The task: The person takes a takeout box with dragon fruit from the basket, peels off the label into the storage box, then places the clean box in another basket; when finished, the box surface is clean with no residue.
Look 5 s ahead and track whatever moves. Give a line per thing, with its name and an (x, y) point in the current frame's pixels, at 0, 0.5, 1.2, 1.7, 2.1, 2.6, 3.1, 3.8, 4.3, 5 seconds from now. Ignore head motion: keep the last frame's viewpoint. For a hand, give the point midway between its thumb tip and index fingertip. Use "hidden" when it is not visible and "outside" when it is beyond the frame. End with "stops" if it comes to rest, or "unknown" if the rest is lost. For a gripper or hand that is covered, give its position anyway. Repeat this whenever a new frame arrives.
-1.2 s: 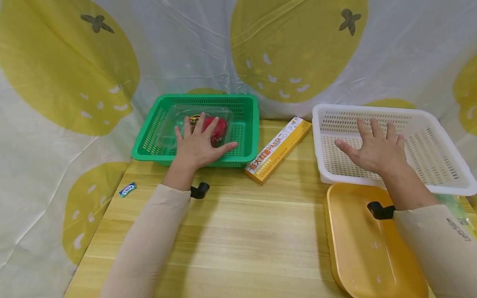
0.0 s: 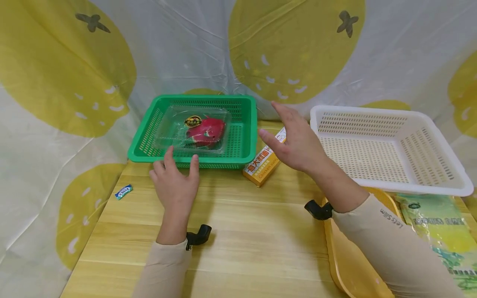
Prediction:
clear takeout box with dragon fruit: (192, 129) (192, 129) (193, 129) (192, 129) (193, 129) (189, 118) (205, 119) (243, 150) (258, 188) (266, 220)
black and gold sticker label: (193, 122) (193, 122) (193, 122) (192, 123) (193, 123) (189, 108) (205, 107) (246, 139) (260, 179) (265, 210)
left hand: (178, 151) (160, 150) (166, 149) stops
right hand: (261, 117) (227, 125) (213, 118) (208, 127) (207, 128) (209, 116) (233, 116) (280, 149) (296, 186) (294, 217)

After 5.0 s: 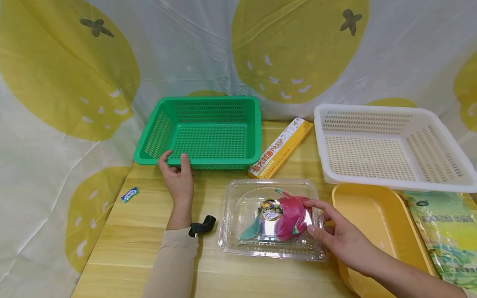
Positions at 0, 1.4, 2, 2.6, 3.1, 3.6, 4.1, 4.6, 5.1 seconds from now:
black and gold sticker label: (271, 209) (275, 209) (276, 206) stops
left hand: (172, 151) (237, 175) (254, 194) (257, 190) (256, 189) unknown
right hand: (301, 216) (278, 192) (268, 201) (272, 198) (273, 197) stops

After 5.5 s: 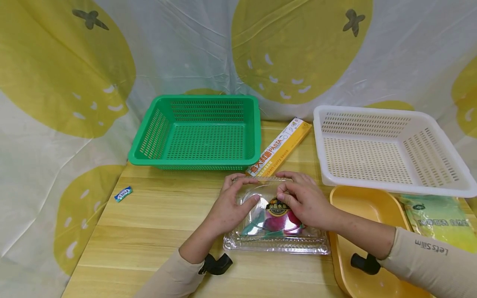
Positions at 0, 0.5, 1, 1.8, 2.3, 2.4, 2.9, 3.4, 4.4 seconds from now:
black and gold sticker label: (277, 206) (278, 206) (279, 206) (279, 205) (280, 204) (280, 204) (280, 201) (282, 200) (363, 220)
right hand: (275, 198) (274, 197) (275, 196) (275, 196) (276, 195) (276, 195) (277, 192) (281, 192) (362, 215)

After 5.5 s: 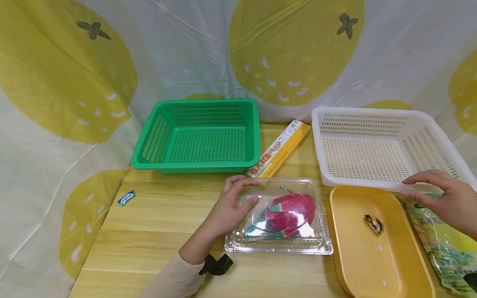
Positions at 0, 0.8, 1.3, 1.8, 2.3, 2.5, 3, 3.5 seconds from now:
clear takeout box with dragon fruit: (278, 215) (277, 216) (278, 218) (272, 213) (304, 172) (318, 153) (350, 142) (356, 145)
left hand: (253, 192) (241, 184) (240, 187) (236, 179) (260, 135) (275, 119) (316, 107) (345, 111)

